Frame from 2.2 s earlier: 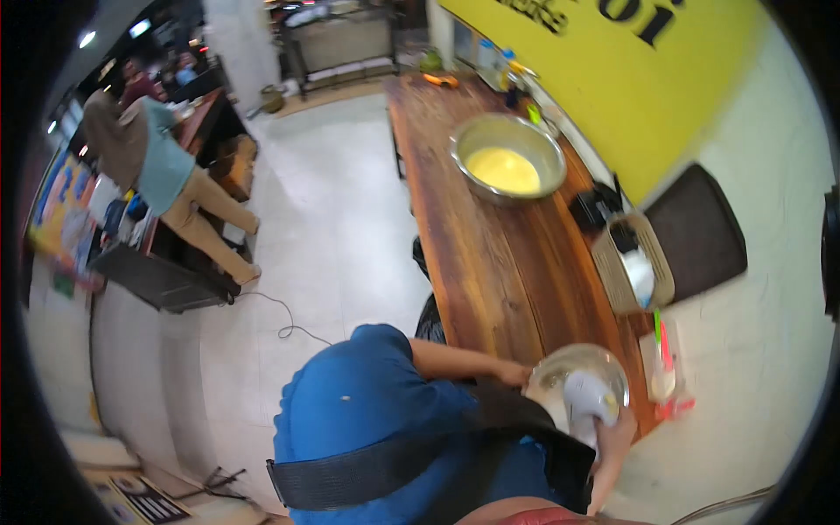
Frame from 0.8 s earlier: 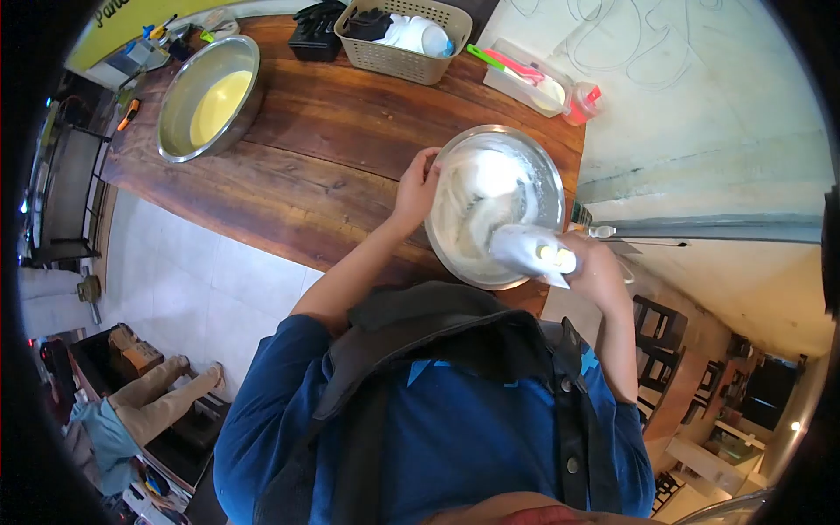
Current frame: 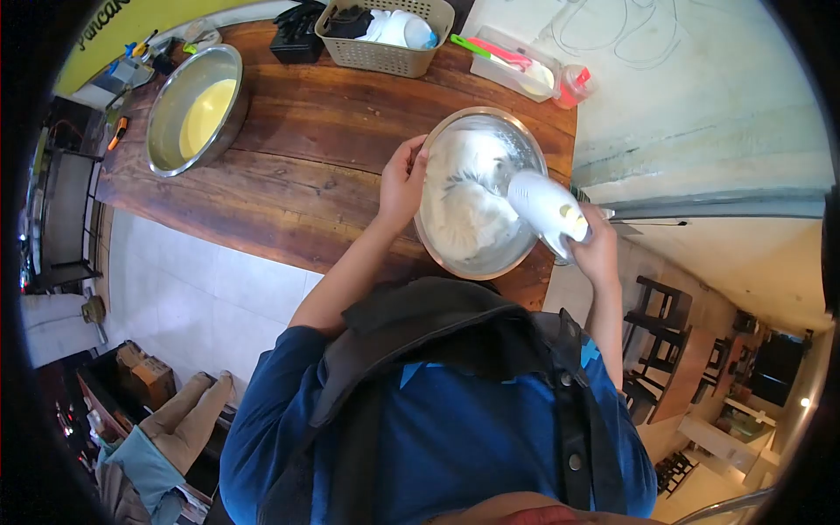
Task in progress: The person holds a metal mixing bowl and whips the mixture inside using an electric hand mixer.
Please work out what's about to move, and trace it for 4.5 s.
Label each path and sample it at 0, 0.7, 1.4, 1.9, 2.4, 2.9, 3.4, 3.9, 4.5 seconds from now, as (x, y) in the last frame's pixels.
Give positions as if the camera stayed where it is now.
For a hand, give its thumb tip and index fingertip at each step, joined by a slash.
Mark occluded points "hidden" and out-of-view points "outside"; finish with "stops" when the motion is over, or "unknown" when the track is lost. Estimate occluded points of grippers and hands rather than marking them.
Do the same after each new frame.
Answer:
white electric hand mixer: (547, 210) (543, 240) (507, 260) (542, 252) (535, 255) (540, 253) (550, 246) (524, 230) (531, 190)
left hand: (427, 149)/(430, 138) (412, 147)/(414, 136) (433, 146)/(434, 135) (444, 140)/(444, 128) (447, 143)/(447, 129) (435, 145)/(434, 131) (441, 145)/(441, 131) (419, 143)/(418, 132) (441, 151)/(442, 141)
right hand: (568, 235)/(572, 209) (551, 265)/(558, 250) (513, 288)/(521, 268) (547, 271)/(554, 267) (535, 282)/(543, 272) (544, 283)/(548, 269) (557, 270)/(566, 257) (553, 245)/(550, 221) (555, 219)/(557, 189)

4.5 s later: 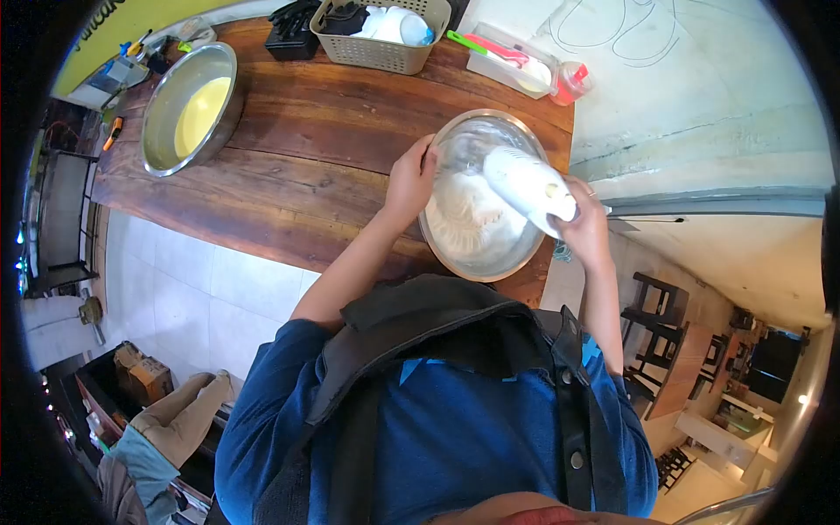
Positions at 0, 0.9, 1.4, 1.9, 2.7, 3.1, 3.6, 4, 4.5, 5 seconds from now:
white electric hand mixer: (528, 188) (512, 195) (507, 204) (525, 239) (541, 216) (532, 194) (541, 213) (517, 200) (533, 212) (529, 191)
left hand: (436, 148)/(438, 138) (436, 151)/(436, 143) (422, 166)/(426, 154) (403, 150)/(409, 142) (427, 140)/(429, 134) (445, 144)/(445, 136) (431, 143)/(432, 137) (450, 146)/(450, 139) (431, 147)/(435, 139) (433, 152)/(437, 144)
right hand: (552, 217)/(554, 187) (541, 226)/(542, 199) (522, 221)/(535, 205) (548, 247)/(554, 227) (565, 244)/(572, 214) (556, 221)/(564, 190) (559, 241)/(566, 212) (549, 227)/(551, 196) (558, 235)/(562, 207) (555, 217)/(559, 184)

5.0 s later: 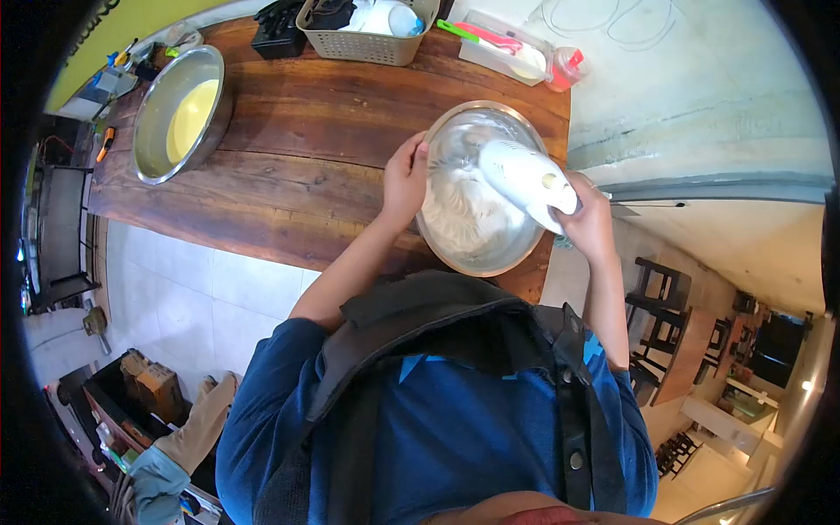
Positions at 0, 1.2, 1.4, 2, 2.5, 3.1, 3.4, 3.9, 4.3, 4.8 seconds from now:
white electric hand mixer: (526, 181) (541, 186) (500, 218) (508, 217) (516, 228) (515, 188) (518, 229) (501, 223) (528, 182) (545, 198)
left hand: (427, 145)/(431, 136) (435, 134)/(439, 128) (429, 128)/(431, 121) (440, 136)/(441, 129) (422, 128)/(423, 121) (436, 133)/(437, 126) (420, 140)/(425, 133) (412, 144)/(418, 137) (437, 130)/(441, 124) (428, 118)/(429, 112)
right hand: (555, 207)/(557, 174) (563, 204)/(573, 178) (537, 234)/(534, 202) (548, 234)/(544, 203) (550, 241)/(547, 211) (548, 220)/(549, 189) (545, 241)/(551, 214) (526, 240)/(532, 218) (549, 206)/(560, 180) (571, 227)/(575, 199)

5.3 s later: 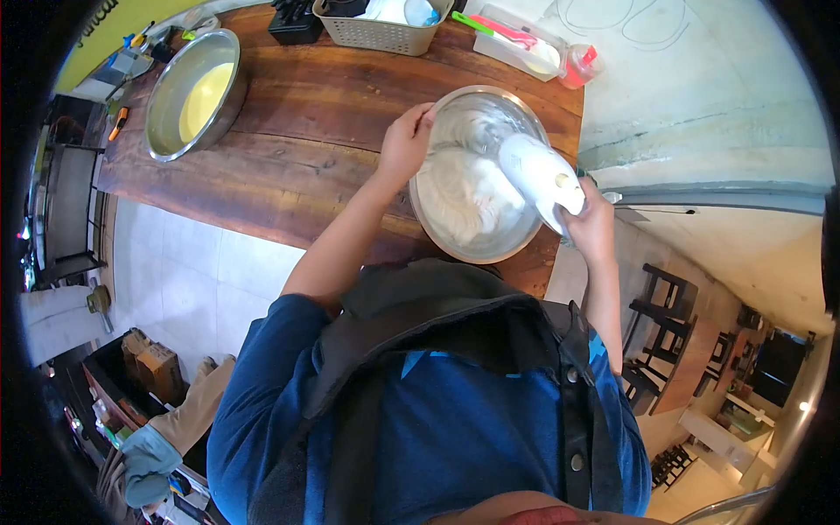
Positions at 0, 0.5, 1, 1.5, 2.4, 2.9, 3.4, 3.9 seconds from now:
white electric hand mixer: (539, 177) (548, 206) (542, 205) (503, 241) (534, 259) (517, 244) (533, 259) (526, 242)
metal mixing bowl of white whipped mixture: (480, 175) (483, 186) (478, 196) (486, 207) (485, 216) (494, 219) (487, 215) (494, 220)
left hand: (434, 114)/(434, 107) (427, 133)/(429, 125) (410, 156)/(416, 147) (413, 189)/(418, 178) (434, 155)/(438, 149) (446, 161)/(448, 154) (439, 157)/(442, 149) (453, 159)/(456, 152)
right hand: (561, 208)/(568, 186) (570, 232)/(573, 207) (566, 226)/(571, 203) (518, 252)/(528, 237) (564, 274)/(562, 249) (546, 267)/(549, 238) (560, 274)/(563, 247) (555, 266)/(558, 234)

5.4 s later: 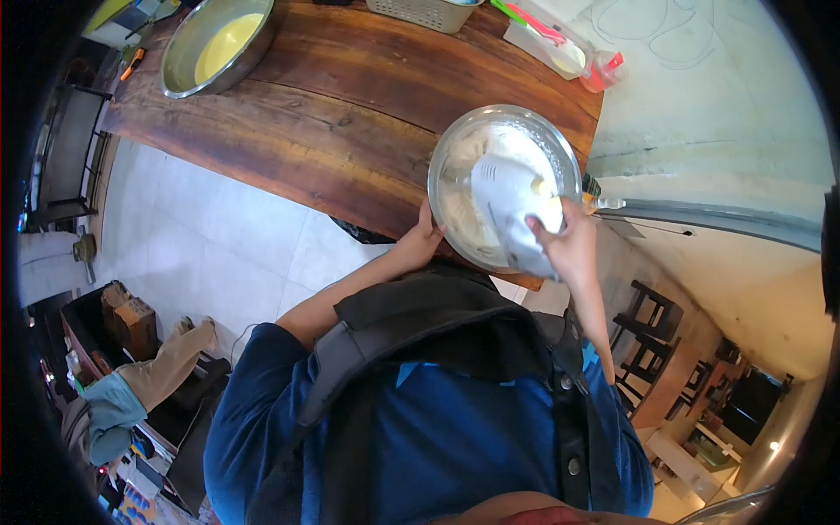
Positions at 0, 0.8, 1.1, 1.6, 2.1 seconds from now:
white electric hand mixer: (514, 207) (519, 173) (549, 219) (511, 199) (496, 203)
metal mixing bowl of white whipped mixture: (504, 188) (505, 170) stops
left hand: (443, 221)/(433, 191) (446, 203)/(439, 182) (425, 172)/(423, 143) (441, 127)/(449, 120) (441, 126)/(444, 124)
right hand: (534, 221)/(547, 207) (545, 188)/(552, 162) (577, 230)/(571, 202) (552, 209)/(538, 181) (548, 213)/(524, 185)

